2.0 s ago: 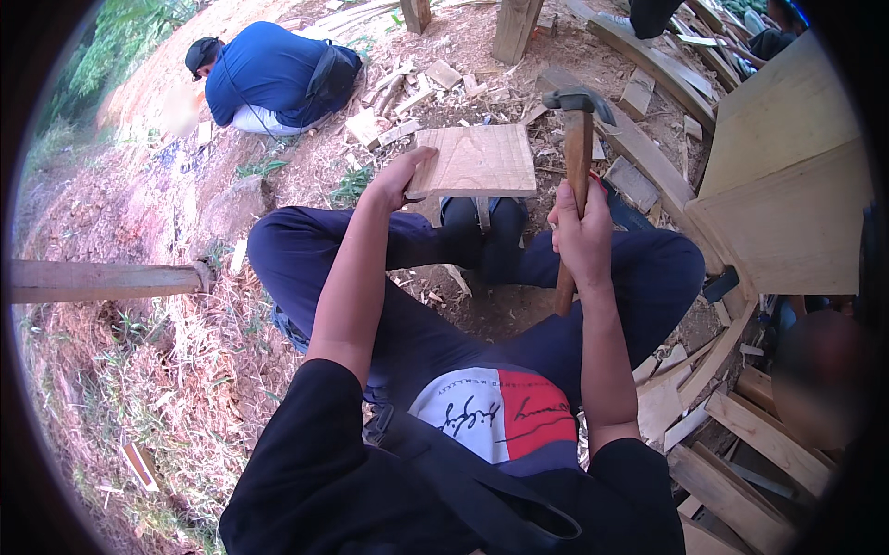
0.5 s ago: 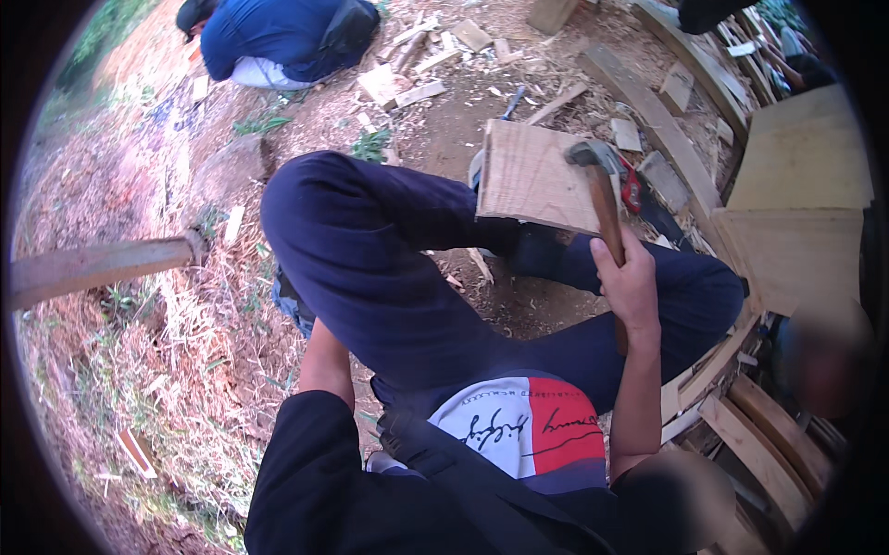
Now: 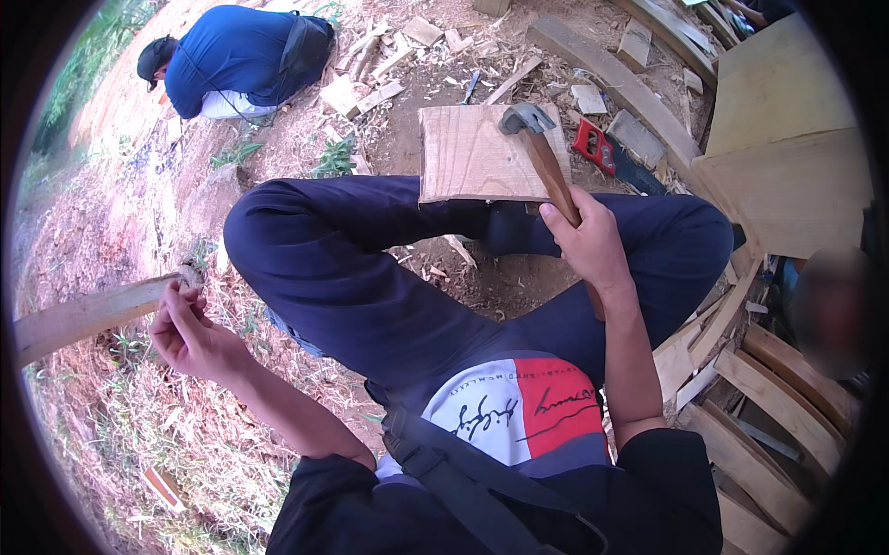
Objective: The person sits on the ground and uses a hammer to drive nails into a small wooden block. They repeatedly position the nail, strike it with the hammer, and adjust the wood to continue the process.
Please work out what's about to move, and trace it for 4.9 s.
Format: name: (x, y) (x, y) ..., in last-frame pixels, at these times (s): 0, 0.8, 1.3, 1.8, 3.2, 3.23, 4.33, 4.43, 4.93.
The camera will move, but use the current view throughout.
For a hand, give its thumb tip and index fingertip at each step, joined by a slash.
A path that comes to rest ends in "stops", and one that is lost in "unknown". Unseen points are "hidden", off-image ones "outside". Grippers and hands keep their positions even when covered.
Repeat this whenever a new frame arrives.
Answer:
claw hammer with wooden handle: (553, 178) (553, 190) (551, 193) (552, 193) (563, 181) (571, 177) (586, 173) (610, 163) (579, 183)
small metal nail: (186, 287) (490, 132) (491, 128) (496, 133) (502, 138) (503, 136) (519, 144) stops
left hand: (184, 286)/(186, 289) (497, 138)/(485, 135) (500, 137)/(491, 133) (501, 141)/(491, 137) (508, 140)/(497, 140) (508, 139)/(498, 138) (472, 128)/(453, 139) (473, 130)/(449, 138) (472, 128)/(459, 141)
right hand: (548, 207)/(555, 198) (541, 203)/(539, 209) (539, 205)/(537, 210) (543, 203)/(539, 210) (567, 210)/(581, 199) (570, 207)/(584, 196) (585, 215)/(594, 191) (594, 214)/(603, 188) (589, 212)/(598, 193)

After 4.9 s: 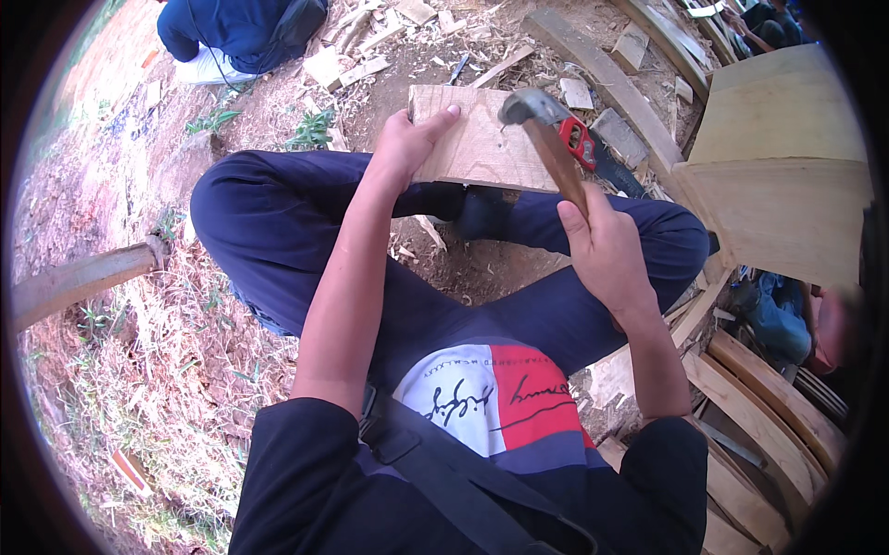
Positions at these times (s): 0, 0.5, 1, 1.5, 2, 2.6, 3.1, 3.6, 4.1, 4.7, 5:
claw hammer with wooden handle: (563, 172) (601, 159) (614, 159) (557, 182) (659, 148) (567, 167) (675, 139) (603, 158) (574, 185) (587, 218) (593, 214)
wooden block with attached slat: (483, 137) (485, 137) (484, 137) (486, 137) (484, 136) (485, 137) (482, 136) (480, 138) (471, 142) (256, 115) (286, 115)
left hand: (456, 109)/(440, 120) (458, 110)/(442, 121) (455, 112)/(431, 121) (460, 104)/(441, 119) (457, 110)/(438, 128) (456, 112)/(433, 127) (454, 112)/(437, 129) (450, 113)/(435, 132) (428, 108)/(425, 116) (266, 98)/(270, 112) (269, 113)/(283, 115)
right hand: (571, 202)/(581, 184) (592, 197)/(596, 191) (583, 205)/(593, 191) (563, 211)/(577, 198) (627, 200)/(629, 188) (580, 189)/(594, 187) (619, 213)/(622, 196) (583, 208)/(593, 198) (576, 209)/(570, 217) (586, 233)/(563, 239) (588, 229)/(565, 235)

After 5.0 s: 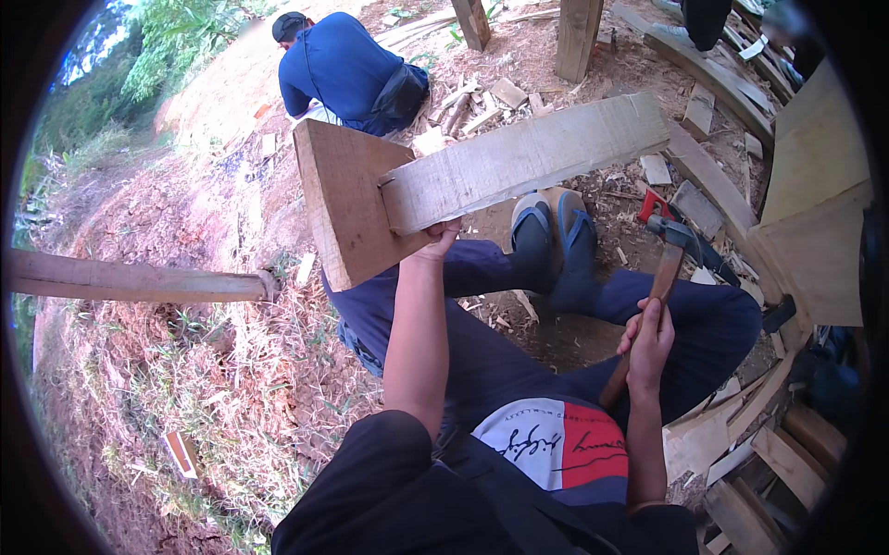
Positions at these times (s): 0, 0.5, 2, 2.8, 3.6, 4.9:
claw hammer with wooden handle: (663, 286) (668, 308) (634, 332) (755, 350) (614, 311) (606, 315)
wooden block with attached slat: (410, 191) (442, 183) hidden hidden hidden hidden
left hand: (395, 188)/(407, 191) (391, 196)/(425, 182) unknown
right hand: (657, 300)/(639, 306) (663, 317)/(640, 311) (607, 392)/(618, 348) (665, 404)/(686, 345) (615, 376)/(636, 339) (632, 373)/(646, 340)

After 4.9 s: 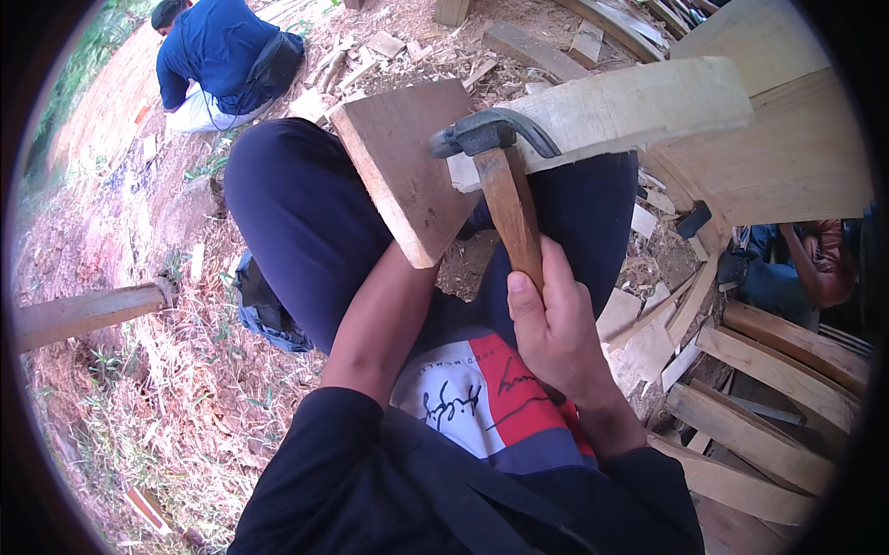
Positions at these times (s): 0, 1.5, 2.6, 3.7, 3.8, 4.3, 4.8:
claw hammer with wooden handle: (513, 215) (592, 150) (316, 77) (542, 100) (535, 95) (516, 107) (569, 215)
wooden block with attached slat: hidden (381, 18) (194, 50) (376, 14) (376, 11) (403, 19) (698, 89)
right hand: (561, 274)/(567, 238) (565, 218)/(573, 187) (323, 130)/(355, 96) (539, 149)/(545, 126) (539, 165)/(552, 132) (543, 174)/(557, 138) (589, 254)/(592, 249)

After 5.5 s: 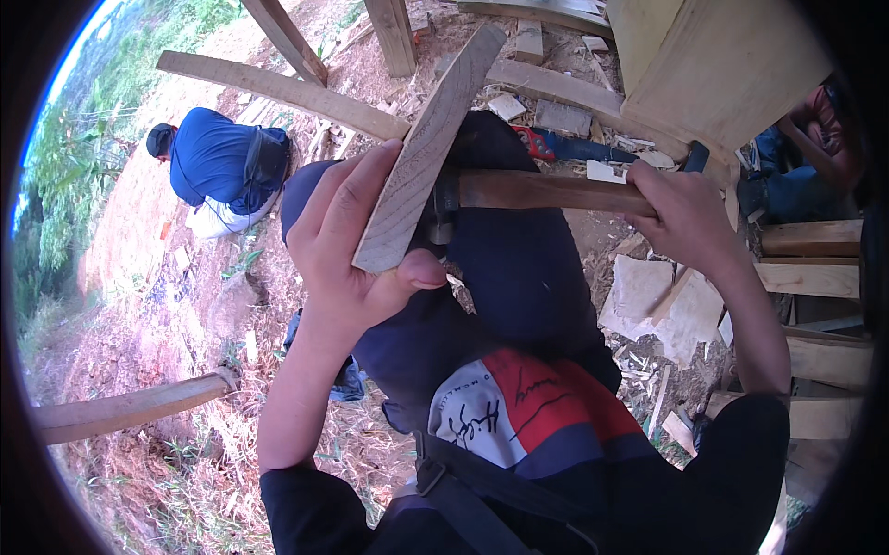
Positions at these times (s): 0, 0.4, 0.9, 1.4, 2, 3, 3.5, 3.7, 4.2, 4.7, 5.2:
claw hammer with wooden handle: (535, 191) (516, 188) (564, 193) (524, 244) (490, 209) (481, 205) (482, 217) (490, 230) (472, 191) (475, 183) (474, 178)
wooden block with attached slat: (424, 146) (398, 116) (472, 119) (409, 135) (432, 180) (439, 183) (432, 186) (429, 187) (435, 177) stops
left hand: (473, 282)/(391, 139) (422, 232)/(373, 105) (446, 284)/(434, 113) (385, 258)/(382, 185) (419, 155)/(419, 178) (420, 145)/(418, 160) (409, 151)/(411, 174) (407, 158)/(408, 181) (426, 153)/(425, 174) stops
right hand: (626, 222)/(637, 190) (617, 229)/(621, 211) (660, 238)/(676, 217) (610, 324)/(620, 309) (525, 241)/(542, 238) (505, 231)/(525, 228) (513, 247)/(531, 241) (524, 253)/(542, 250) (501, 183)/(528, 183) (502, 172)/(528, 175) (502, 167)/(530, 164)

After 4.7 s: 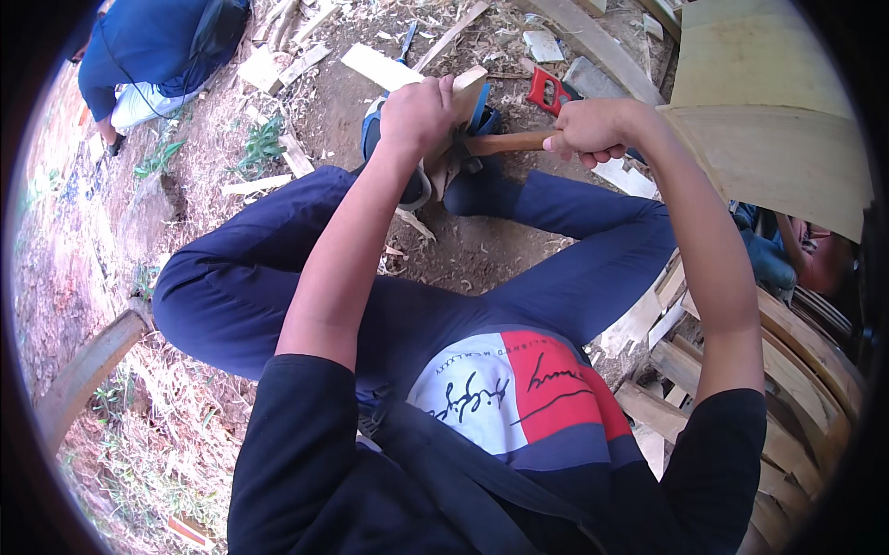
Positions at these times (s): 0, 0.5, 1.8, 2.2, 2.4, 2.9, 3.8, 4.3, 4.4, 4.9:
claw hammer with wooden handle: (508, 142) (512, 136) (505, 140) (507, 139) (511, 141) (499, 190) (501, 144) stops
wooden block with attached slat: (450, 105) (453, 102) (455, 102) (453, 101) (453, 102) (429, 105) stops
left hand: (450, 78)/(434, 98) (452, 78)/(436, 97) (454, 75)/(440, 98) (450, 73)/(436, 95) (447, 71)/(435, 93) (411, 57)/(403, 79) (425, 73)/(410, 93) stops
right hand: (551, 146)/(574, 160) (555, 143)/(586, 154) (544, 154)/(576, 160) (551, 153)/(584, 161) (561, 153)/(590, 162) (534, 228)/(552, 227) (541, 156)/(572, 169) (540, 178)/(562, 187) (539, 167)/(567, 181) (547, 172)/(567, 179)

